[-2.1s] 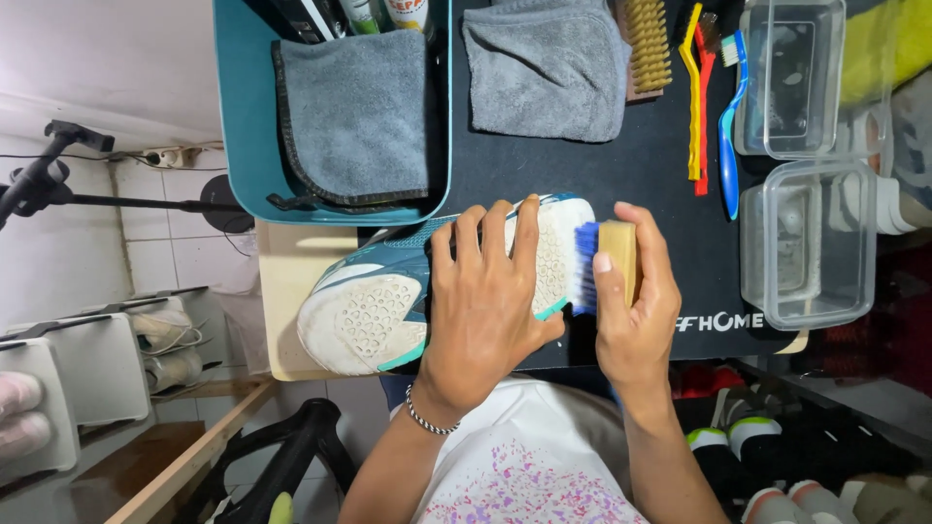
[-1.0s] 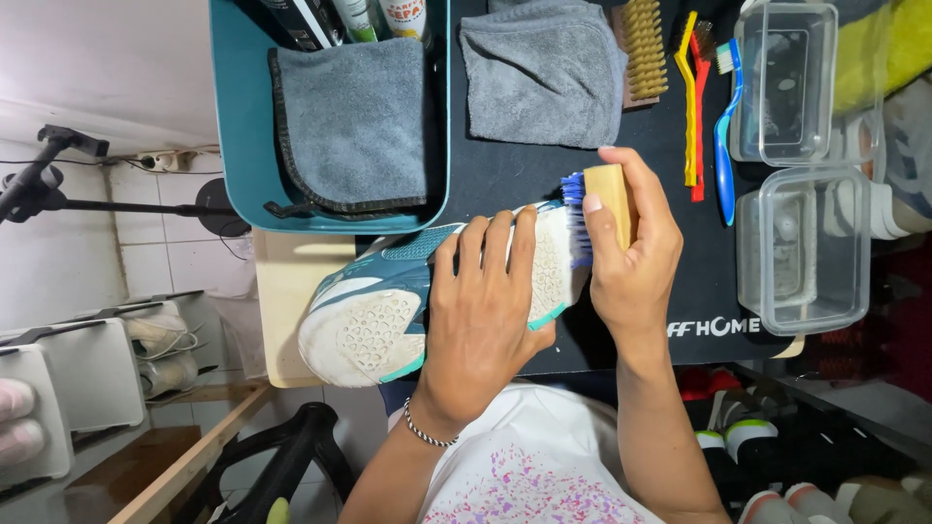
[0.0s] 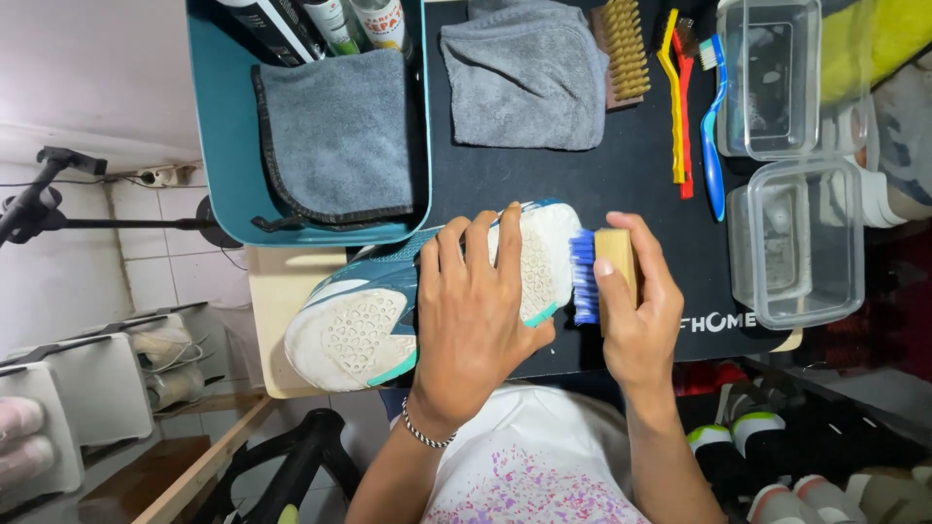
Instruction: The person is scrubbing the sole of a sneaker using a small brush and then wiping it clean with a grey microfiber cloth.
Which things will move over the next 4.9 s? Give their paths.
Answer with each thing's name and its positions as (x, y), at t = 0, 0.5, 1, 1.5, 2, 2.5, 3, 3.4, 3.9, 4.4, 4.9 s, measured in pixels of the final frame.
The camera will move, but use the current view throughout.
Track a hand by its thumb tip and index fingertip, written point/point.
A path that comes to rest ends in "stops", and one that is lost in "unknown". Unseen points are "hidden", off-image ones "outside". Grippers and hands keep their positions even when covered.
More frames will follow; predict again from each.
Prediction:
wooden brush with blue bristles: (603, 277) (599, 217) (606, 237) (602, 293) (605, 236) (579, 211) (574, 262) (568, 244) (565, 221) (600, 296) (597, 306)
right hand: (607, 261)/(609, 222) (604, 196)/(601, 157) (613, 219)/(617, 183) (603, 279)/(604, 239) (610, 221)/(614, 182) (573, 195)/(572, 152) (569, 247)/(569, 202) (561, 234)/(560, 183) (558, 207)/(560, 161) (603, 285)/(600, 242) (597, 298)/(602, 255)

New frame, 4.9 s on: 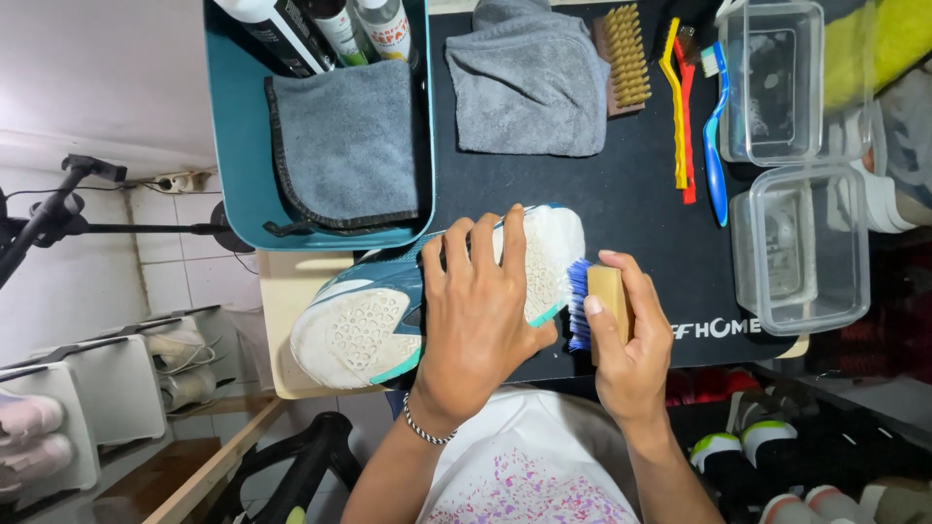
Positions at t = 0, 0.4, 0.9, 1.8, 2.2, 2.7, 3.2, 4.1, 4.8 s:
white and teal sneaker: (434, 298) (432, 300) (436, 304) (434, 304) (433, 308) (407, 317) (410, 319) (419, 332) (415, 346)
wooden brush with blue bristles: (597, 309) (587, 289) (583, 258) (637, 222) (670, 227) (662, 212) (656, 223) stops
light grey microfiber cloth: (527, 83) (527, 83) (527, 83) (527, 83) (527, 83) (527, 83) (527, 83) (523, 81) (530, 169)
left hand: (549, 321)/(516, 209) (545, 318)/(513, 209) (545, 319)/(512, 216) (547, 318)/(513, 213) (516, 335)/(503, 226) (495, 330)/(456, 234) (506, 332)/(465, 233) (510, 338)/(487, 268) (494, 371)/(488, 310)
right hand: (597, 300)/(602, 258) (583, 282)/(590, 238) (583, 243)/(586, 201) (648, 199)/(663, 147) (699, 207)/(703, 163) (669, 233)/(739, 198) (635, 238)/(726, 196) (547, 118)/(600, 85) (567, 193)/(563, 191)

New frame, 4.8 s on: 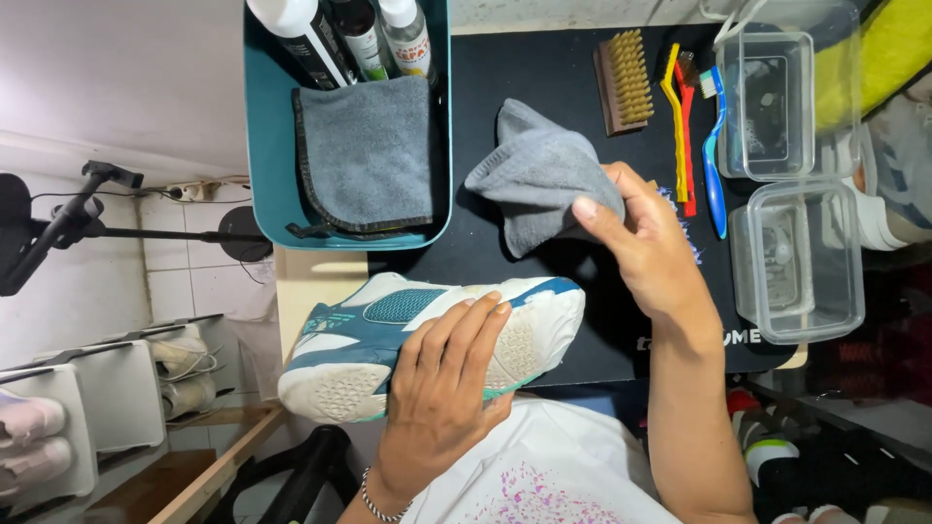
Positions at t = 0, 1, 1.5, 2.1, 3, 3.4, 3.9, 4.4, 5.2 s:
white and teal sneaker: (428, 345) (425, 347) (424, 352) (425, 346) (428, 331) (427, 321) (432, 325) (429, 324) (428, 313)
light grey microfiber cloth: (545, 178) (532, 265) (661, 250) (531, 274) (603, 296) (570, 351) (583, 241) (567, 313) (563, 247)
left hand: (503, 373)/(501, 311) (497, 408)/(503, 330) (509, 403)/(461, 380) (520, 394)/(485, 347) (512, 367)/(469, 342) (513, 346)/(464, 325) (513, 354)/(493, 318) (509, 354)/(498, 305) (512, 339)/(497, 286)
right hand: (579, 202)/(574, 200) (573, 289)/(553, 242) (685, 279)/(689, 225) (571, 317)/(553, 292) (594, 345)/(596, 331) (568, 405)/(573, 380) (574, 297)/(582, 266) (586, 364)/(562, 348) (563, 288)/(566, 253)

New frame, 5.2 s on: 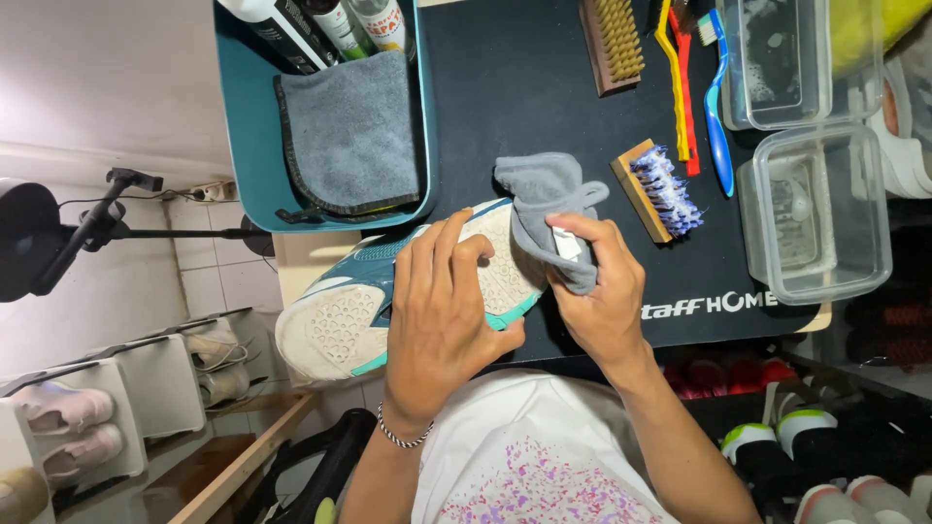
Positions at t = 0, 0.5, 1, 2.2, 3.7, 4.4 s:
white and teal sneaker: (417, 291) (417, 291) (411, 295) (414, 300) (432, 286) (447, 279)
wooden brush with blue bristles: (657, 192) (657, 192) (657, 192) (657, 192) (657, 192) (795, 236)
light grey microfiber cloth: (552, 215) (571, 305) (620, 227) (550, 258) (516, 52) (516, 52)
left hand: (506, 313)/(482, 258) (507, 308)/(482, 259) (501, 330)/(446, 287) (502, 322)/(485, 266) (494, 329)/(468, 223) (516, 321)/(491, 216)
right hand: (557, 258)/(555, 221) (598, 356)/(579, 333) (614, 259)/(647, 227) (576, 301)/(547, 291) (679, 214)/(742, 141) (844, 218)/(910, 157)

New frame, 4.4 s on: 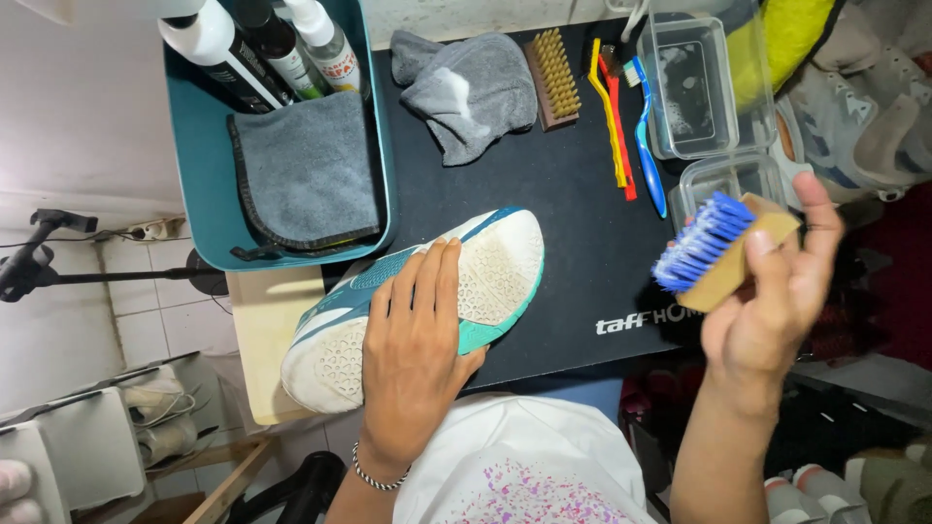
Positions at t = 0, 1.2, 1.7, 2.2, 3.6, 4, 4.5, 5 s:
wooden brush with blue bristles: (724, 253) (798, 221) (704, 255) (508, 269) (516, 291) (483, 257) (500, 238) (517, 275)
left hand: (482, 346)/(453, 246) (486, 349)/(457, 247) (501, 338)/(454, 237) (500, 332)/(451, 226) (503, 331)/(448, 230) (495, 319)/(441, 215) (506, 331)/(449, 233) (503, 338)/(437, 223)
right hand: (761, 236)/(807, 183) (782, 227)/(868, 168) (705, 250)/(757, 185) (503, 267)/(501, 218) (509, 292)/(511, 250) (468, 247)/(462, 200) (492, 227)/(489, 183) (503, 268)/(504, 226)

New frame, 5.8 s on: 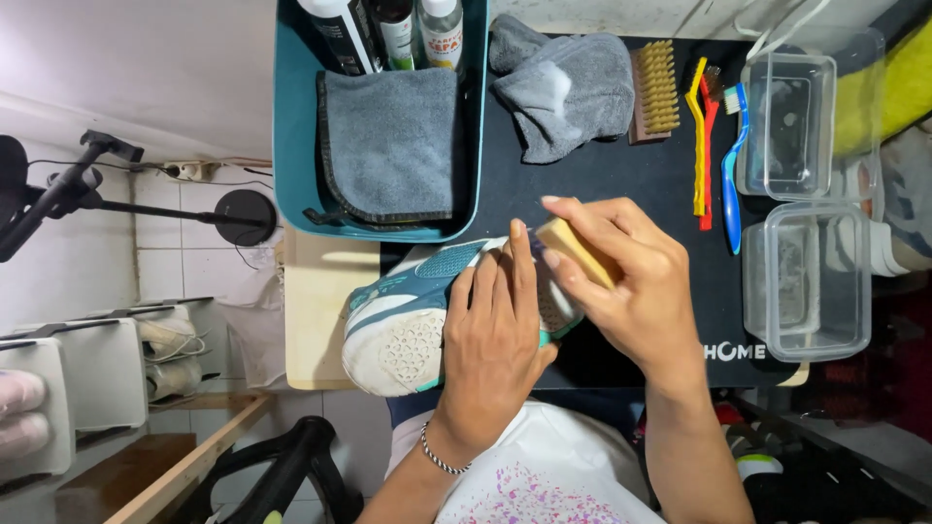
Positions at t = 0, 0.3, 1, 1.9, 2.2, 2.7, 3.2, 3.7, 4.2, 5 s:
wooden brush with blue bristles: (574, 256) (579, 259) (585, 283) (581, 248) (601, 235) (607, 232) (609, 258) (591, 285) (581, 272) (604, 258)
right hand: (554, 250)/(550, 204) (564, 250)/(565, 206) (572, 278)/(571, 235) (564, 242)/(563, 198) (595, 245)/(588, 193) (598, 213)/(597, 216) (599, 243)/(594, 237) (577, 270)/(573, 262) (550, 265)/(543, 260) (567, 272)/(605, 236)

